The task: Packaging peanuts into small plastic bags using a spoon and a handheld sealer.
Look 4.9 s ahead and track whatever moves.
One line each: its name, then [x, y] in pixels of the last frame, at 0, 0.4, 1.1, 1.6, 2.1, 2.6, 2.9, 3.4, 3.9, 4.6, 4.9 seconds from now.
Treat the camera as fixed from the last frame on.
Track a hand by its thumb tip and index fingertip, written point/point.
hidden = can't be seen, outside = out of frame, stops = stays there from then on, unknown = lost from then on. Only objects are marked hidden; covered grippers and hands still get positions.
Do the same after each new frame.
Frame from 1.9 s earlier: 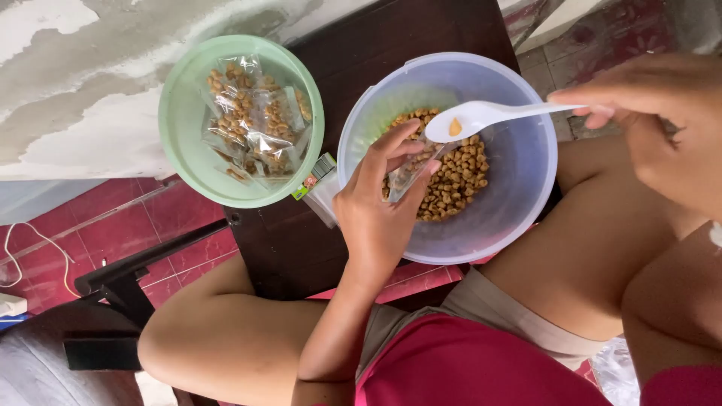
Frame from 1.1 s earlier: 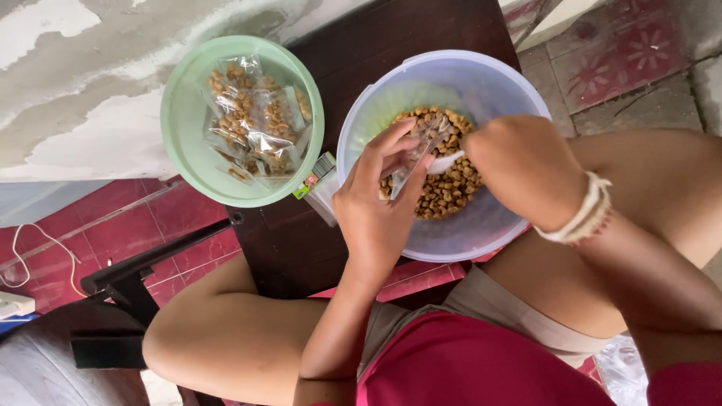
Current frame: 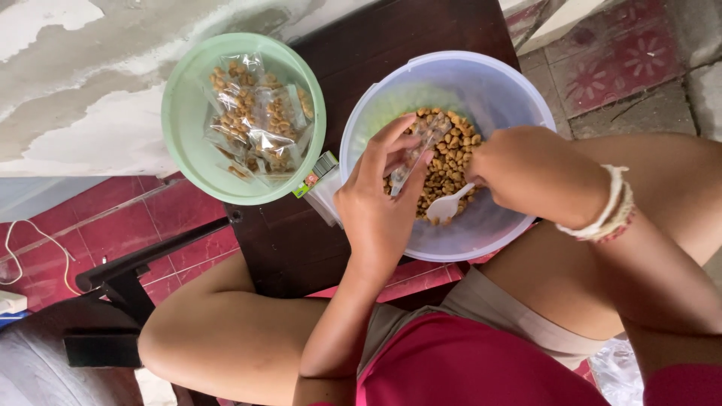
white plastic spoon: [458, 196] [446, 191] [505, 108] [495, 100] [468, 147] [459, 177] [465, 184] [468, 197] [476, 179] [506, 95] [534, 70]
right hand: [504, 171]/[498, 196] [491, 164]/[468, 183] [595, 73]/[559, 82] [597, 68]/[566, 74] [536, 133]/[497, 135] [502, 160]/[481, 169] [511, 165]/[506, 180] [520, 165]/[507, 178] [536, 138]/[509, 152] [599, 70]/[569, 75] [637, 54]/[602, 53]

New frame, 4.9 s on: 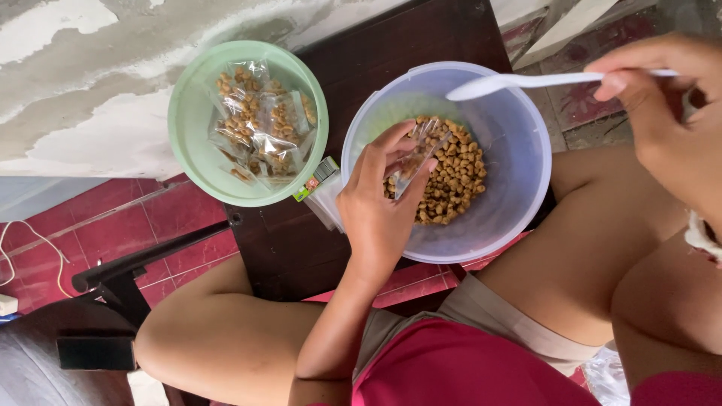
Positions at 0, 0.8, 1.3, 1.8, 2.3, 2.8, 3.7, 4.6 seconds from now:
white plastic spoon: [528, 81] [467, 197] [460, 184] [488, 125] [512, 91] [495, 99] [472, 115] [452, 178]
left hand: [431, 162]/[406, 129] [427, 157]/[406, 128] [429, 157]/[406, 127] [429, 157]/[407, 126] [432, 159]/[408, 125] [427, 157]/[406, 126] [424, 157]/[400, 122] [418, 155]/[411, 122]
right hand: [623, 68]/[590, 67] [504, 167]/[495, 192] [510, 154]/[485, 158] [566, 91]/[531, 100] [592, 68]/[565, 74] [574, 67]/[549, 76] [541, 94]/[509, 107] [491, 173]/[494, 178]

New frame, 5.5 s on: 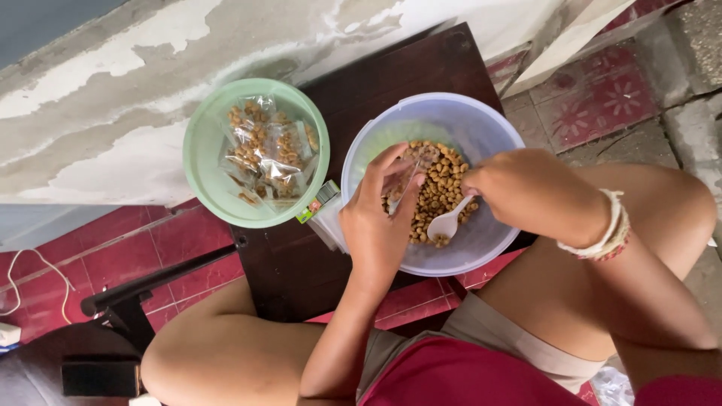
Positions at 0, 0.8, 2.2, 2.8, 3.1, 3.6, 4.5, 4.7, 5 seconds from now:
white plastic spoon: [457, 211] [478, 170] [441, 194] [425, 206] stops
small clear plastic bag of peanuts: [407, 177] [408, 176] [408, 168] [428, 164] [434, 164] [444, 164] [449, 158] [455, 145] [453, 143]
left hand: [421, 177]/[402, 147] [423, 176]/[401, 147] [400, 167]/[395, 125] [430, 158]/[422, 132] [436, 157]/[428, 130] [441, 161]/[415, 122] [447, 160]/[422, 126] stops
right hand: [497, 181]/[501, 205] [544, 131]/[513, 143] [493, 166]/[487, 200] [450, 181]/[450, 150] [449, 165]/[464, 166] [453, 160]/[465, 155] [456, 161]/[460, 135] [463, 151]/[472, 129] [466, 148]/[466, 131]

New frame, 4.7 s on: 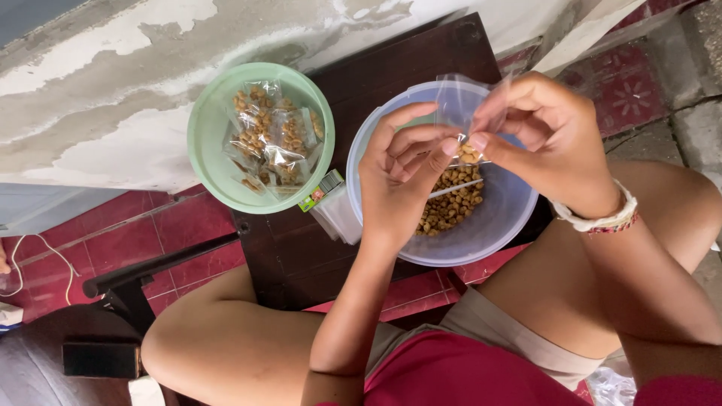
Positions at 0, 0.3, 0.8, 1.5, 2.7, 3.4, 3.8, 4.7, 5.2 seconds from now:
small clear plastic bag of peanuts: [464, 133] [462, 131] [449, 140] [450, 160] [455, 160] [476, 178] [456, 171] [413, 138] [416, 146]
left hand: [455, 146]/[436, 112] [451, 144]/[433, 114] [435, 123]/[433, 113] [424, 133]/[432, 118] [435, 153]/[439, 125] [440, 166]/[449, 153] [432, 152]/[444, 149] [430, 133]/[412, 117] [440, 145]/[421, 126]
right hand: [471, 140]/[482, 117] [474, 137]/[476, 120] [471, 118]/[475, 108] [473, 123]/[466, 111] [477, 149]/[470, 115] [497, 162]/[489, 154] [479, 156]/[468, 146] [561, 61]/[563, 44] [497, 101]/[500, 93]

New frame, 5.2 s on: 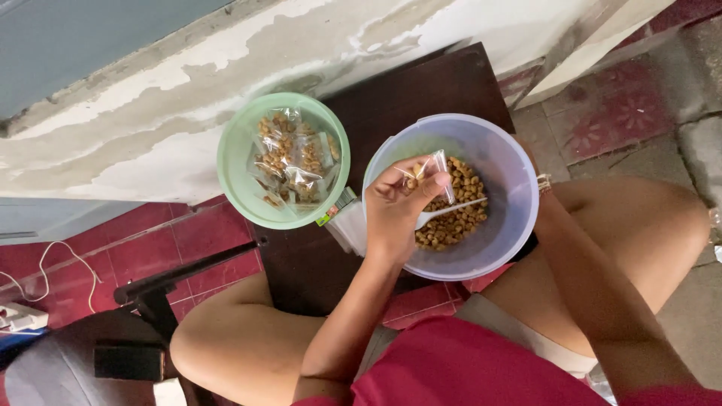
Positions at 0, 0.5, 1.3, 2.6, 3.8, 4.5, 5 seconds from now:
small clear plastic bag of peanuts: [428, 177] [428, 180] [439, 187] [451, 179] [453, 179] [454, 179] [471, 180]
blue and metal stapler: hidden [535, 95] [478, 180] [479, 185] [505, 178] [509, 184] [492, 192]
left hand: [449, 178]/[432, 159] [446, 182]/[441, 167] [462, 185]/[439, 149] [469, 190]/[444, 162] [463, 199]/[442, 166] [468, 209]/[442, 166] [482, 196]/[459, 159]
right hand: [501, 128]/[504, 121] [526, 103]/[529, 92] [491, 157]/[480, 175] [476, 159]/[472, 187] [529, 141]/[491, 177] [530, 165]/[490, 183] [491, 158]/[484, 184]

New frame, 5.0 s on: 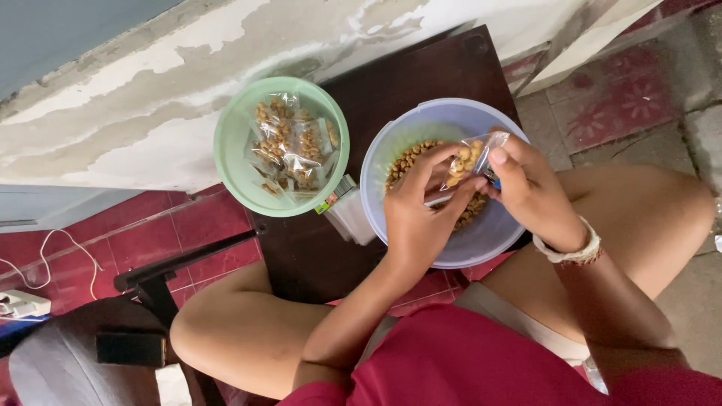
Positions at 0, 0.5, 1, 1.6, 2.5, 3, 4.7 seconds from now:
small clear plastic bag of peanuts: [469, 161] [483, 163] [437, 151] [424, 168] [346, 217] [334, 230] hidden
blue and metal stapler: [492, 176] [494, 174] [605, 115] [608, 92] [551, 144] [474, 215] [386, 254]
left hand: [481, 178]/[458, 141] [490, 181]/[473, 144] [450, 177]/[425, 140] [441, 198]/[412, 161] [381, 232]/[361, 205] [455, 246]/[440, 192] [322, 181]/[351, 187]
right hand: [491, 141]/[483, 168] [493, 142]/[487, 163] [644, 64]/[607, 107] [648, 44]/[621, 75] [554, 143]/[569, 129] [481, 221]/[495, 185] [408, 334]/[420, 318]

